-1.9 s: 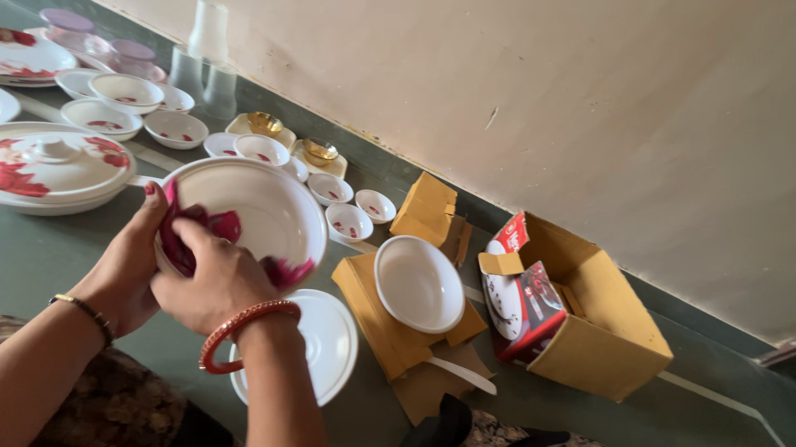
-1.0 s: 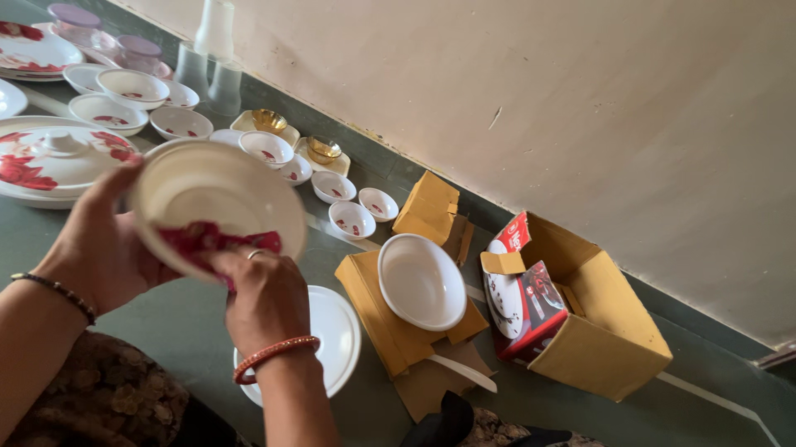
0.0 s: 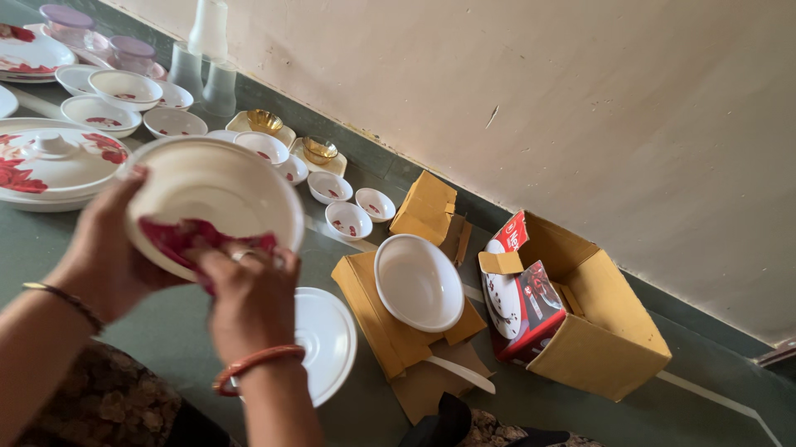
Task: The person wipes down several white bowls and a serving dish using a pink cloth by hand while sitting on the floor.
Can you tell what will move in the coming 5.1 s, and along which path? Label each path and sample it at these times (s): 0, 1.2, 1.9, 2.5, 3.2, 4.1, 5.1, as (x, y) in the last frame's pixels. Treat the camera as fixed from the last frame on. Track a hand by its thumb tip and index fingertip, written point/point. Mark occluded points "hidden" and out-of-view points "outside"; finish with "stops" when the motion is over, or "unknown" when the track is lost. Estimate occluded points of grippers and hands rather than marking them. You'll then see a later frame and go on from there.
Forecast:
large white serving bowl: (211, 209) (222, 212) (227, 238) (217, 247) (208, 244) stops
pink cloth: (203, 243) (226, 246) (214, 262) (207, 262) (312, 283) (456, 370) (516, 373)
white serving spoon: (451, 369) (451, 369) (451, 369) (451, 369) (451, 369) hidden (483, 351)
left hand: (147, 168)/(191, 192) (172, 187)/(204, 211) (209, 261)/(174, 251) (188, 265)/(124, 224) (313, 280)/(309, 259) (401, 382)/(417, 339) (432, 372)/(441, 336)
right hand: (223, 269)/(191, 249) (243, 278)/(220, 258) (229, 277)/(215, 271) (202, 298)/(199, 266) (332, 262)/(324, 248) (420, 365)/(422, 351) (473, 351)/(471, 342)

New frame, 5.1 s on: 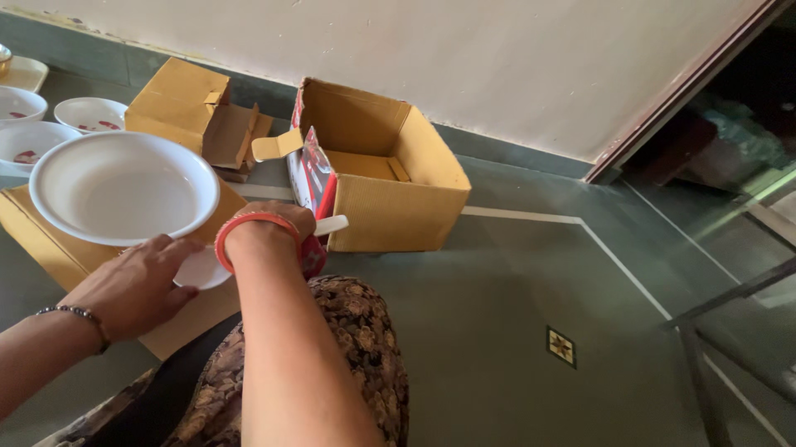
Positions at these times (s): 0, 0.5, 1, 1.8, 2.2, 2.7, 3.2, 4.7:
pink cloth: (311, 255) (136, 254) outside outside outside outside outside outside
white serving spoon: (255, 245) (130, 224) outside outside outside outside outside outside
left hand: (194, 291)/(200, 247) (89, 232)/(122, 224) outside outside outside outside outside outside
right hand: (243, 249)/(247, 240) (139, 176)/(167, 157) outside outside outside outside outside outside

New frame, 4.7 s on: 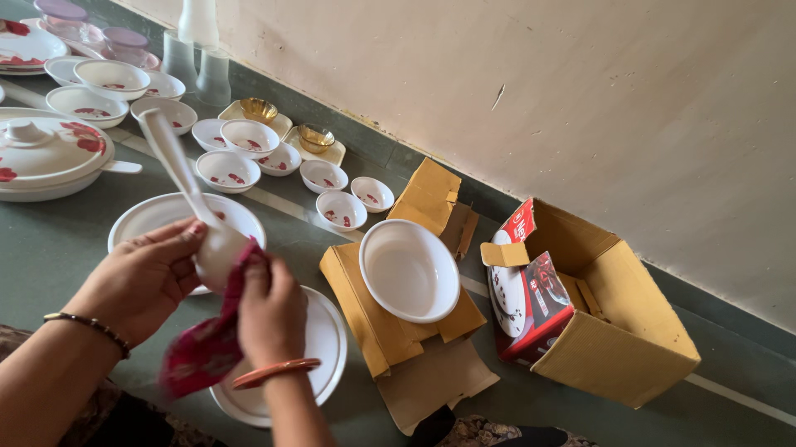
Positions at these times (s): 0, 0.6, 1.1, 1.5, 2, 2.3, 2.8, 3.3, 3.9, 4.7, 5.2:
pink cloth: (214, 333) (188, 254) (210, 252) (243, 314) (271, 308) (248, 324) (280, 324) (266, 323) (279, 327) (273, 321) (276, 321)
white serving spoon: (195, 202) (161, 214) (190, 207) (270, 254) (269, 298) (269, 293) (259, 310) (257, 312) (247, 320) (255, 316) (249, 319)
left hand: (192, 232)/(212, 227) (170, 235)/(185, 237) (197, 236)/(210, 234) (247, 274)/(255, 278) (256, 297)/(254, 292) (259, 298)/(260, 294) (251, 312)/(254, 313) (250, 311)/(251, 309) (259, 315)/(247, 322) (257, 311)/(255, 308) (251, 313)/(241, 327)
right hand: (250, 256)/(262, 244) (205, 284)/(193, 241) (223, 277)/(228, 246) (272, 271)/(264, 268) (321, 269)/(301, 272) (289, 278)/(280, 285) (328, 273)/(311, 284) (316, 276)/(300, 291) (324, 281)/(316, 284) (311, 275)/(299, 288) (323, 275)/(307, 293)

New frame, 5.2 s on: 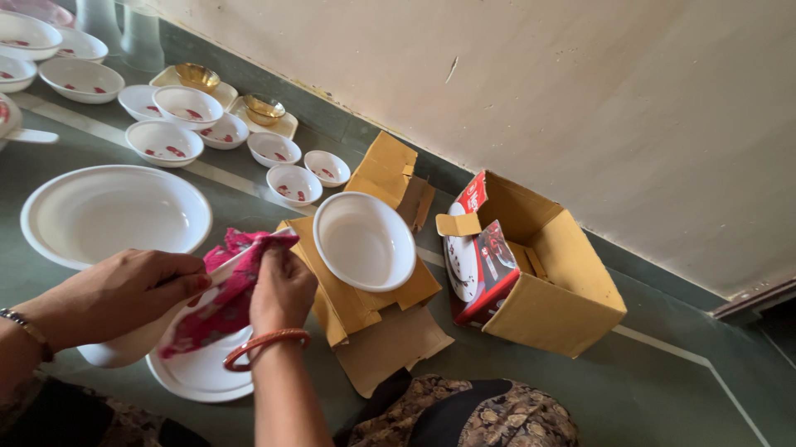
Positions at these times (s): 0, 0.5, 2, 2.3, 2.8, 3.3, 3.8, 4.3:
pink cloth: (229, 289) (236, 276) (105, 250) (52, 231) (82, 255) (134, 283) (215, 225) (139, 203)
white serving spoon: (199, 288) (243, 261) (71, 166) (48, 164) (49, 114) (105, 129) (115, 159) (109, 163)
left hand: (201, 282)/(191, 297) (212, 261)/(206, 274) (68, 143)/(189, 173) (20, 132)/(165, 150) (52, 132)/(135, 129) (133, 160)/(198, 176) (137, 175)/(175, 188) (106, 167)/(164, 175)
right hand: (277, 241)/(261, 260) (278, 237)/(261, 248) (121, 254)/(136, 203) (70, 274)/(37, 203) (95, 211)/(129, 173) (153, 203)/(159, 206) (262, 189)/(270, 204) (108, 250)/(106, 219)

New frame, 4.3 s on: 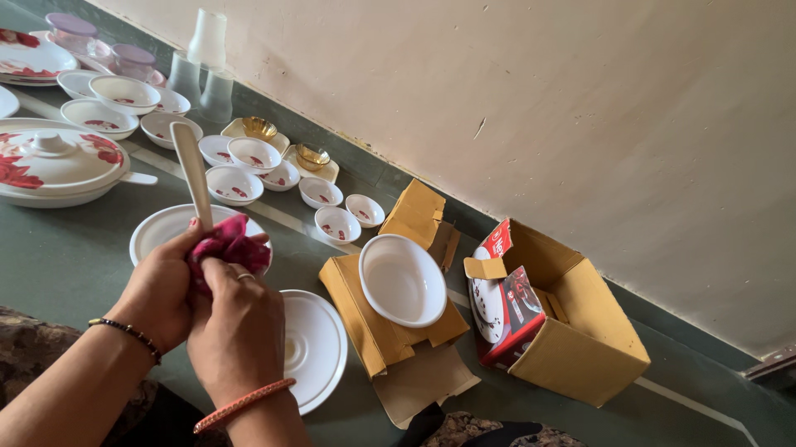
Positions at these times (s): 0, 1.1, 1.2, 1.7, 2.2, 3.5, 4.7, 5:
pink cloth: (228, 248) (263, 250) (281, 251) (292, 280) (314, 275) (246, 270) (295, 272) (293, 297)
white serving spoon: (201, 211) (279, 242) (287, 258) (266, 291) (293, 273) (273, 237) (240, 278) (240, 278)
left hand: (199, 215)/(242, 222) (266, 254)/(287, 242) (278, 272)/(286, 234) (268, 295)/(265, 287) (248, 276)/(243, 277) (235, 298)/(235, 255) (274, 342)/(281, 299) (285, 415)/(299, 331)
right hand: (201, 287)/(202, 261) (274, 231)/(271, 241) (289, 232)/(284, 245) (306, 238)/(300, 255) (326, 239)/(325, 243) (265, 240)/(274, 251) (283, 287)/(300, 279) (290, 314)/(302, 299)

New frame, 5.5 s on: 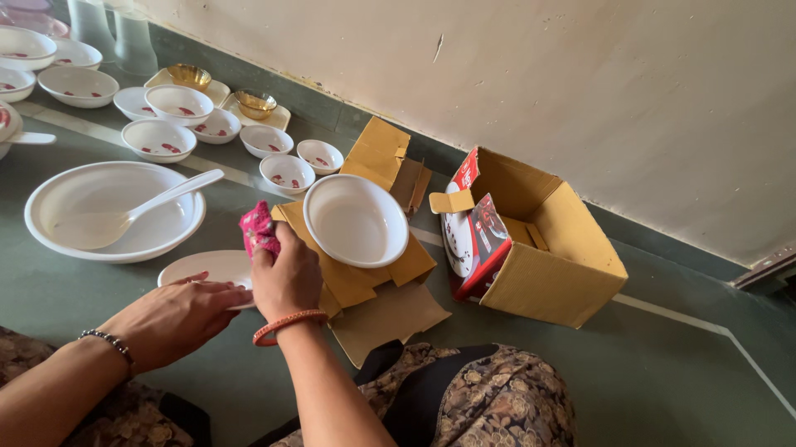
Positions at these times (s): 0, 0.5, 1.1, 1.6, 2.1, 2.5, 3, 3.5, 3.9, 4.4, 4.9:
pink cloth: (259, 230) (209, 208) (149, 205) (182, 196) (195, 247) (180, 216) (181, 216) (165, 204) (187, 253) (162, 254) (202, 228)
white lid with red flowers: (218, 279) (211, 233) (209, 226) (217, 232) (200, 237) (184, 233) (188, 233) (198, 243) (189, 264) (183, 274) (169, 220)
left hand: (226, 320)/(256, 297) (189, 232)/(204, 232) (121, 199)/(165, 206) (158, 211)/(194, 214) (131, 194)/(181, 202) (92, 195)/(133, 196) (98, 196)/(139, 195) (130, 199)/(170, 208) (135, 197)/(179, 214) (130, 186)/(169, 233) (61, 152)/(126, 180)
right hand: (259, 246)/(265, 232) (212, 229)/(229, 201) (133, 259)/(139, 203) (140, 240)/(161, 191) (191, 218)/(211, 177) (201, 236)/(180, 208) (197, 230)/(192, 203) (185, 235)/(166, 205) (180, 178)/(217, 151) (156, 138)/(170, 173) (256, 158)/(243, 184)

